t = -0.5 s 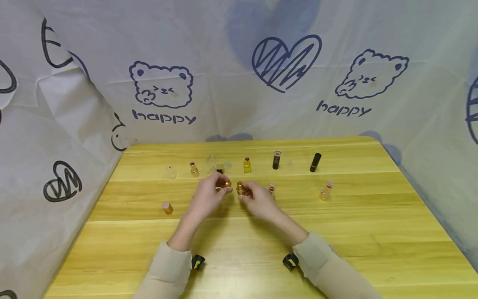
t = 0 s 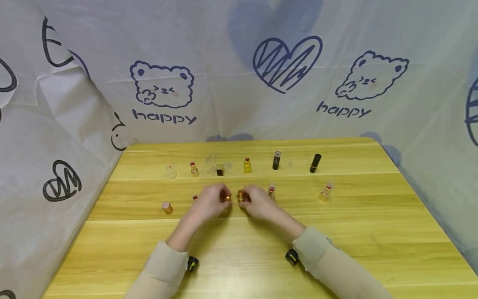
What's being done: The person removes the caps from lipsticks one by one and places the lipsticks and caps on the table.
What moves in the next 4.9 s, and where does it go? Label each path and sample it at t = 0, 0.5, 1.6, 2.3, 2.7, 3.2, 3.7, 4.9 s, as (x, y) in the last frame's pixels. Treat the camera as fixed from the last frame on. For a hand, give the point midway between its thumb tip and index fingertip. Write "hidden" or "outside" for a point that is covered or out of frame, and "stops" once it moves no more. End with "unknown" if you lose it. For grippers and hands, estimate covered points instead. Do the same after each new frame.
left hand: (230, 198) (225, 203) (230, 176) (257, 149) (269, 145) (276, 144) (278, 154) (276, 149)
right hand: (238, 198) (238, 200) (243, 184) (281, 162) (290, 161) (290, 157) (289, 155) (281, 156)

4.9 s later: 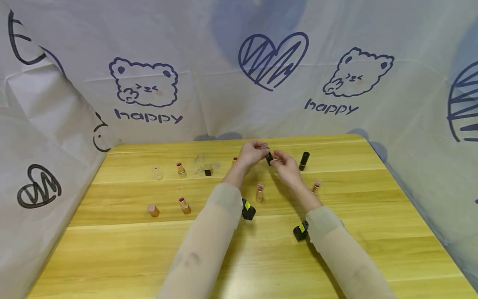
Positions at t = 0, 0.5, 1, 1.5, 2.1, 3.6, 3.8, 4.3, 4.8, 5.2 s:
black lipstick with red tip: (270, 159) (272, 157) (273, 158) (273, 157) (277, 152) (275, 161) stops
clear cap with dark band: (267, 151) (268, 150) (268, 149) (268, 149) (261, 138) (257, 166) stops
left hand: (265, 147) (266, 146) (266, 146) (264, 144) (259, 134) (257, 162) (257, 163) (257, 160) (263, 144) (257, 134)
right hand: (270, 155) (268, 158) (267, 159) (267, 160) (272, 153) (270, 162) (270, 162) (273, 156) (276, 144) (277, 141)

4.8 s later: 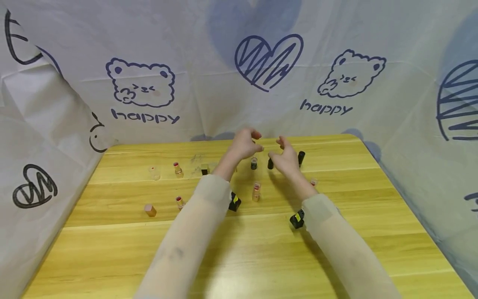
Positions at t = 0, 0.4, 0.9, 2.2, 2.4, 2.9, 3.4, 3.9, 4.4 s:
rose-gold lipstick: (256, 194) (256, 194) (256, 194) (257, 195) (257, 191) (258, 185) stops
clear lipstick cap: (257, 188) (257, 188) (257, 188) (256, 185) (255, 181) (254, 178) stops
left hand: (259, 143) (253, 134) (250, 155) (257, 179) (255, 174) (253, 170) stops
right hand: (272, 144) (273, 141) (271, 154) (269, 168) (267, 170) (260, 176) (256, 183) stops

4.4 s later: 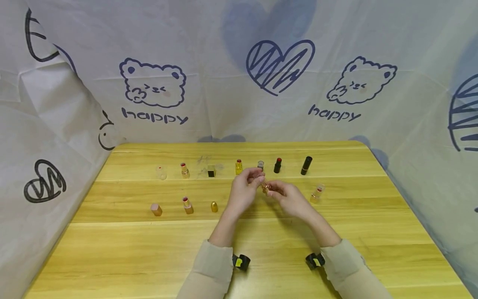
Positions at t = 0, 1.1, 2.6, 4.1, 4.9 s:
rose-gold lipstick: (267, 189) (268, 190) (276, 177) (280, 203) (282, 203)
clear lipstick cap: (261, 180) (262, 180) (257, 173) (263, 211) (262, 211)
left hand: (260, 172) (261, 171) (256, 165) (261, 202) (262, 201)
right hand: (264, 186) (265, 185) (274, 179) (276, 202) (277, 202)

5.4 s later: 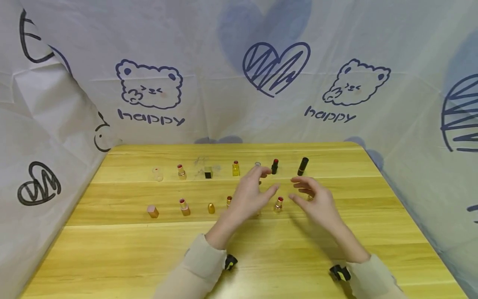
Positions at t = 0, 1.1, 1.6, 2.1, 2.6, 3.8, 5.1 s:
black lipstick with gold tube: (301, 172) (301, 172) (303, 166) (306, 162) (308, 159) stops
black lipstick cap: (304, 163) (304, 163) (305, 159) (309, 155) (313, 150) stops
left hand: (272, 177) (298, 157) (297, 152) (297, 151) (301, 151) (304, 157) (306, 158)
right hand: (287, 185) (306, 155) (300, 159) (304, 155) (308, 145) stops

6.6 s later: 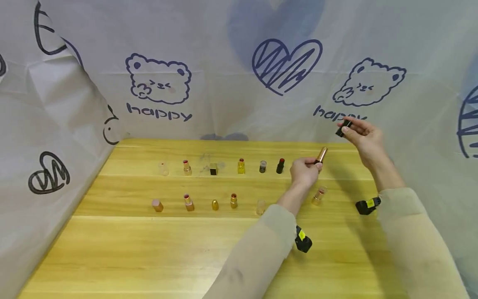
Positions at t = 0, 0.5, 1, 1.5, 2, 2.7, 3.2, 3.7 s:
black lipstick with gold tube: hidden (317, 153) (318, 150) (316, 156) (310, 160) (308, 163) hidden hidden
black lipstick cap: (344, 128) (340, 135) (330, 152) (327, 159) (323, 164) (321, 168) stops
right hand: (332, 124) (332, 132) (321, 150) (319, 157) (316, 161) (314, 166) (315, 163) (323, 154)

